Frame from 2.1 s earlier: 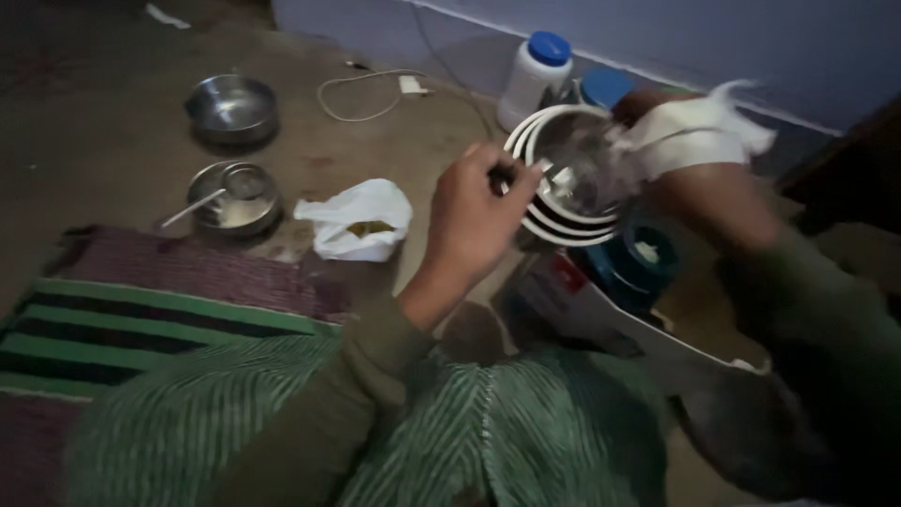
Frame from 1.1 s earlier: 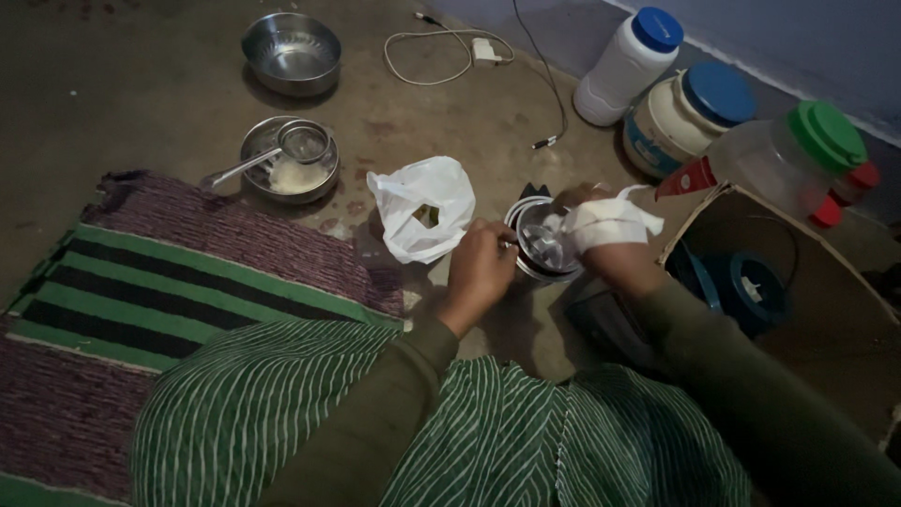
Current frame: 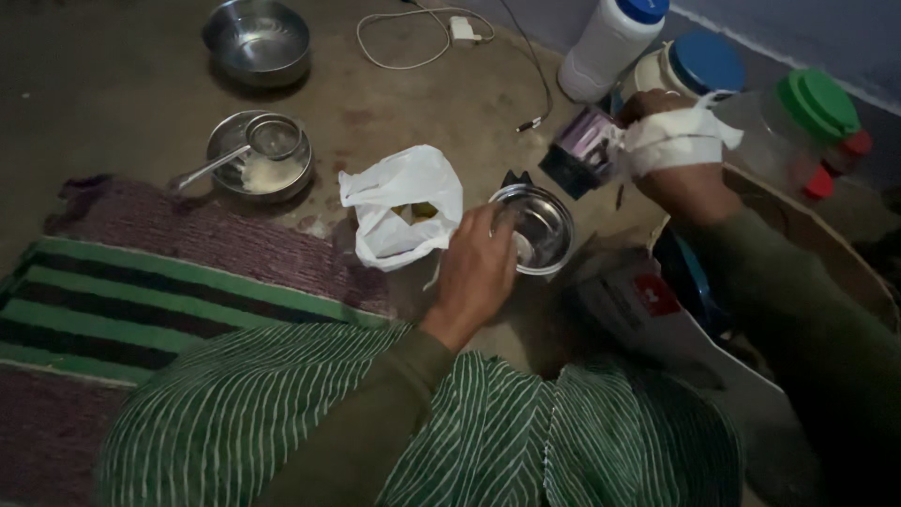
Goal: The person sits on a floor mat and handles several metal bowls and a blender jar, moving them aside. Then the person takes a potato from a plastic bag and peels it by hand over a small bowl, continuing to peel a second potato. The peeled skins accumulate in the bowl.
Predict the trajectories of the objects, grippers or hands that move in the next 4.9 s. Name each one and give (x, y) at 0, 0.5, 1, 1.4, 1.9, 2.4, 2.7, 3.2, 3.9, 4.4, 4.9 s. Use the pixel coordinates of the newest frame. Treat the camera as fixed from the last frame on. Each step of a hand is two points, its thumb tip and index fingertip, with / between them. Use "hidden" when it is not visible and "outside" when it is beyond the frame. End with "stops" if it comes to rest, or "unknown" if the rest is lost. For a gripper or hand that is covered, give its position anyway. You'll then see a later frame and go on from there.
small steel grinder jar: (583, 149) (574, 166) (569, 174) (583, 190) (604, 199) stops
medium steel grinder jar: (532, 228) (532, 228) (532, 228) (532, 228) (540, 231) (544, 235) (547, 237) (556, 230) (592, 123) stops
large steel blender jar with black handle: (531, 232) (525, 229) (523, 224) (527, 232) (544, 244) (548, 247) (550, 248) (550, 259) (553, 241) (545, 208) (539, 202)
left hand: (512, 249)/(513, 214) (515, 248)/(513, 225) (515, 246)/(509, 226) (507, 245)/(511, 224) (499, 242)/(516, 214) (511, 243)/(519, 214) (515, 243)/(518, 213) (523, 229)/(516, 205) (511, 222)/(491, 195) (508, 193)/(493, 179) (529, 210)/(514, 186)
right hand: (620, 139)/(633, 123) (583, 154)/(591, 145) (576, 185)/(581, 177) (580, 174)/(586, 166) (553, 283)/(557, 275) (551, 281)/(555, 272) (552, 283)/(549, 271) (563, 253)/(567, 240) (610, 121)/(619, 115) (591, 133)/(599, 130) (571, 152)/(578, 148)

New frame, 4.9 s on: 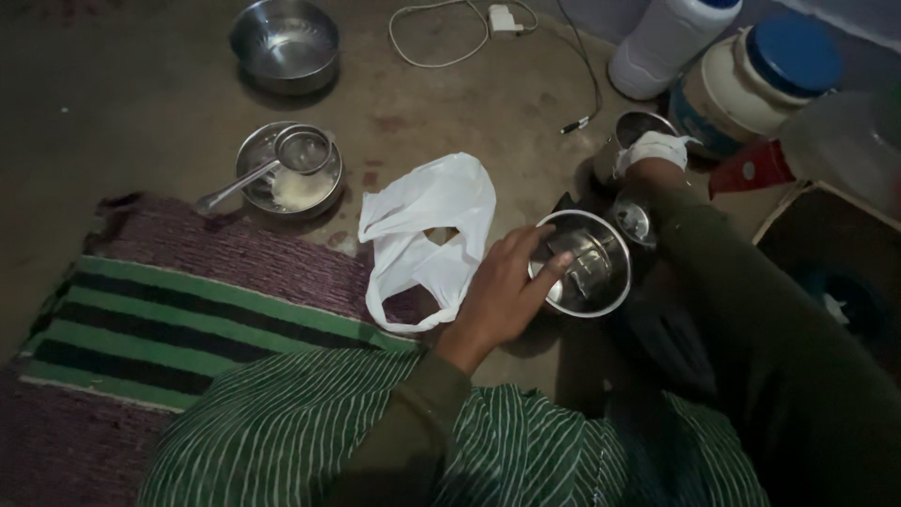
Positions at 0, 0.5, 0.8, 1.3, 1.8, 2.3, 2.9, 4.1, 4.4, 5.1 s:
medium steel grinder jar: (633, 145) (660, 165) stops
large steel blender jar with black handle: (579, 265) (583, 277) (592, 279) (573, 286) stops
dark teal blender lid: (776, 348) (776, 348) (776, 348) (776, 348) (797, 356) (797, 313) (643, 388) (564, 378) stops
dark teal blender motor base: (834, 349) (834, 349) (834, 349) (834, 349) (834, 349) (834, 349) (834, 349) (831, 345) (811, 344) (815, 384)
left hand: (566, 260)/(548, 227) (572, 343)/(570, 254) (575, 332)/(575, 270) (671, 404)/(685, 341) (787, 382)/(880, 363) (756, 332)/(734, 275) (621, 407)/(660, 378) (829, 376)/(848, 319) (802, 374)/(833, 314) (787, 387)/(847, 354)
right hand: (615, 171)/(623, 165) (644, 195)/(650, 187) (745, 232)/(747, 220) (888, 373)/(882, 355) (797, 369)/(828, 345) outside (890, 332)/(868, 315) (880, 343)/(875, 343) (837, 341)/(828, 338) (828, 371)/(849, 381)

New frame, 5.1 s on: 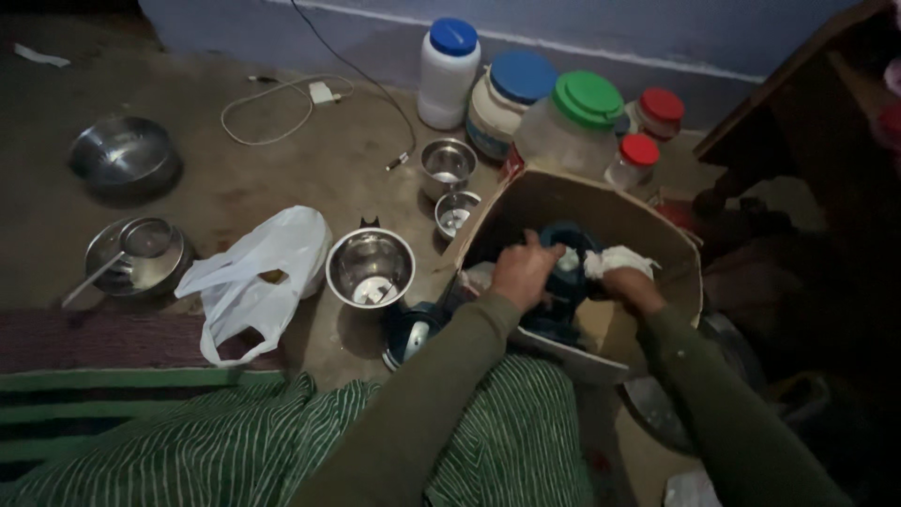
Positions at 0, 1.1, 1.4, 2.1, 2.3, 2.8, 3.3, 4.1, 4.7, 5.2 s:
dark teal blender motor base: (563, 277) (454, 93) (345, 117) (325, 175) (335, 178) (329, 165) (346, 156) stops
open cardboard box: (577, 273) (577, 273) (577, 273) (577, 273) (577, 273) (577, 273) (577, 273) (594, 254) (593, 257) (674, 246)
left hand: (546, 285)/(562, 247) (437, 180)/(423, 122) (361, 189)/(325, 134) (338, 191)/(310, 166) (346, 195)/(320, 163) (343, 181)/(330, 146) (460, 242)/(456, 225) (445, 230)/(448, 220) (502, 247)/(493, 245) (560, 253)/(558, 241)
right hand: (581, 270)/(597, 272) (514, 80)/(542, 49) (385, 83)/(410, 64) (359, 142)/(378, 145) (375, 159)/(387, 158) (396, 154)/(402, 153) (513, 218)/(519, 204) (572, 322)/(562, 310) (577, 325)/(568, 301) (643, 333)/(635, 301)

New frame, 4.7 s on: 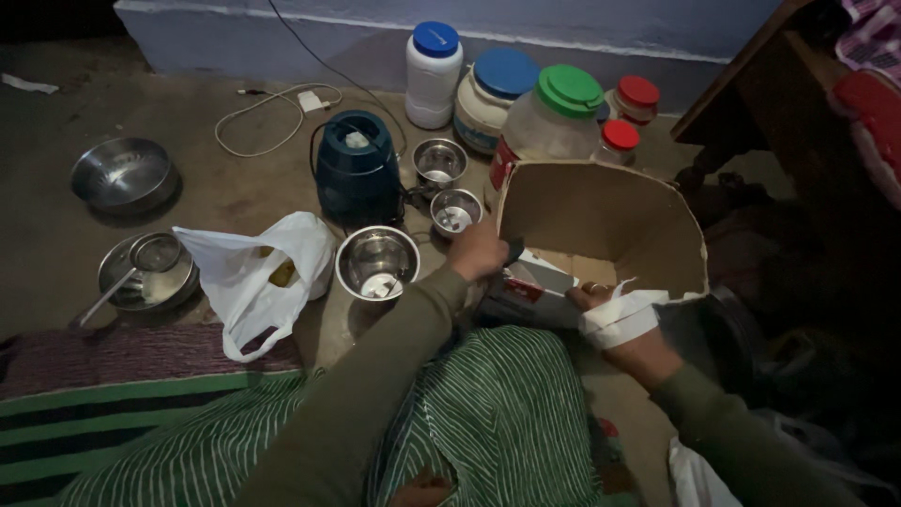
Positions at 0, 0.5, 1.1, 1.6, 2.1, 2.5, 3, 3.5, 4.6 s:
large steel blender jar with black handle: (377, 263) (377, 263) (377, 263) (377, 263) (377, 263) (371, 237) (344, 222) (119, 111) outside
open cardboard box: (595, 246) (677, 232) (645, 256) (574, 228) stops
wide steel bowl: (122, 176) (122, 176) (122, 176) (122, 176) (122, 176) (122, 176) (122, 176) (122, 176) (134, 118)
left hand: (505, 241)/(495, 240) (562, 245)/(560, 234) (434, 216)/(428, 198) (345, 212)/(344, 201) (383, 190)/(383, 179) (315, 236)/(318, 220) (348, 257)/(339, 201) (187, 166)/(150, 137) (2, 130)/outside
right hand: (582, 314)/(572, 291) (646, 320)/(638, 289) (567, 259)/(570, 251) (412, 217)/(419, 216) (408, 216)/(424, 217) (415, 225)/(438, 235) (412, 224)/(427, 223) (241, 90)/(245, 78) (179, 147)/(171, 143)

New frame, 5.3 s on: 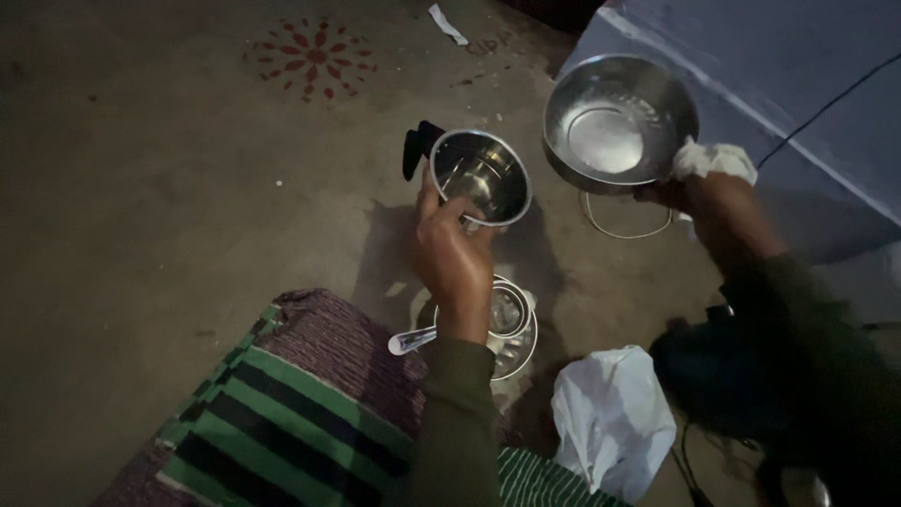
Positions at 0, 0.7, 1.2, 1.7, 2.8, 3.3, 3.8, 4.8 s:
large steel blender jar with black handle: (479, 179) (488, 180) (516, 146) (598, 169) outside outside outside outside
wide steel bowl: (619, 123) (606, 130) (559, 215) hidden (405, 165) stops
left hand: (494, 221)/(482, 214) (503, 223)/(490, 213) (530, 204)/(510, 198) (569, 215)/(555, 205) outside outside/(888, 355) (851, 359)/(824, 340) (818, 324)/(802, 323)
right hand: (669, 185)/(662, 189) (662, 171)/(645, 159) (588, 246)/(584, 238) (574, 245)/(558, 244) outside/(895, 475) outside/(900, 477) outside/(900, 485) outside

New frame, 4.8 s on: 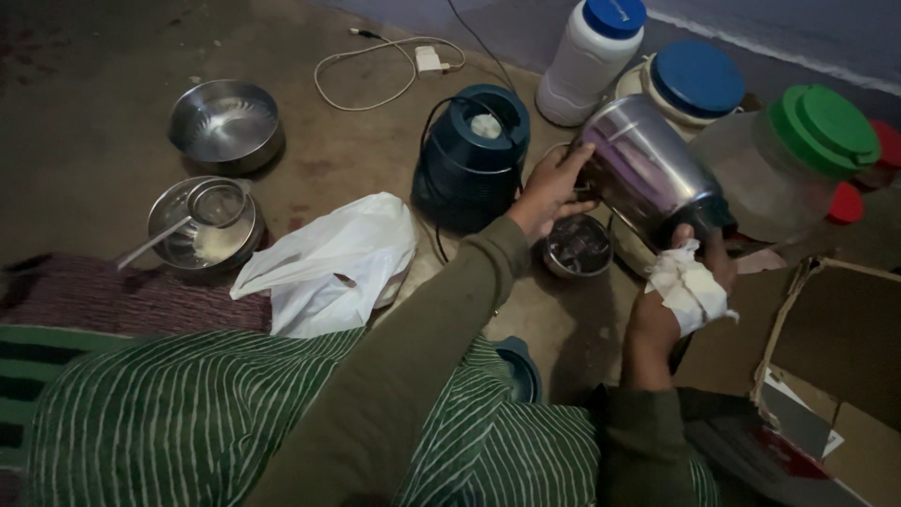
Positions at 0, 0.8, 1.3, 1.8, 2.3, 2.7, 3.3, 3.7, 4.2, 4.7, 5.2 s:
large steel blender jar with black handle: (652, 172) (702, 187) (602, 197) (542, 281) (569, 244) (554, 231) (541, 200) (527, 230) (513, 252) (509, 252) (511, 241)
dark teal blender motor base: (472, 159) (472, 159) (472, 159) (472, 159) (452, 170) (463, 147) (439, 85) (450, 106) stops
white plastic bag: (331, 265) (331, 265) (331, 265) (331, 265) (331, 265) (331, 265) (331, 265) (331, 265) (324, 271) (304, 350) (300, 387)
left hand: (588, 145)/(591, 151) (649, 152)/(631, 148) (563, 169)/(534, 159) (518, 276)/(525, 250) (469, 213)/(497, 154) (468, 162)/(498, 111) (450, 101)/(474, 49) (432, 147)/(451, 88) (397, 276)/(415, 259) (351, 338)/(357, 313) (280, 349)/(271, 320)
right hand: (687, 235)/(706, 226) (725, 269)/(729, 254) (654, 278)/(662, 264) (579, 328)/(595, 294) (585, 305)/(600, 283) (571, 287)/(581, 264) (564, 261)/(569, 247) (541, 279)/(551, 262) (539, 299)/(546, 285) (542, 292)/(546, 273) (533, 280)/(542, 258)

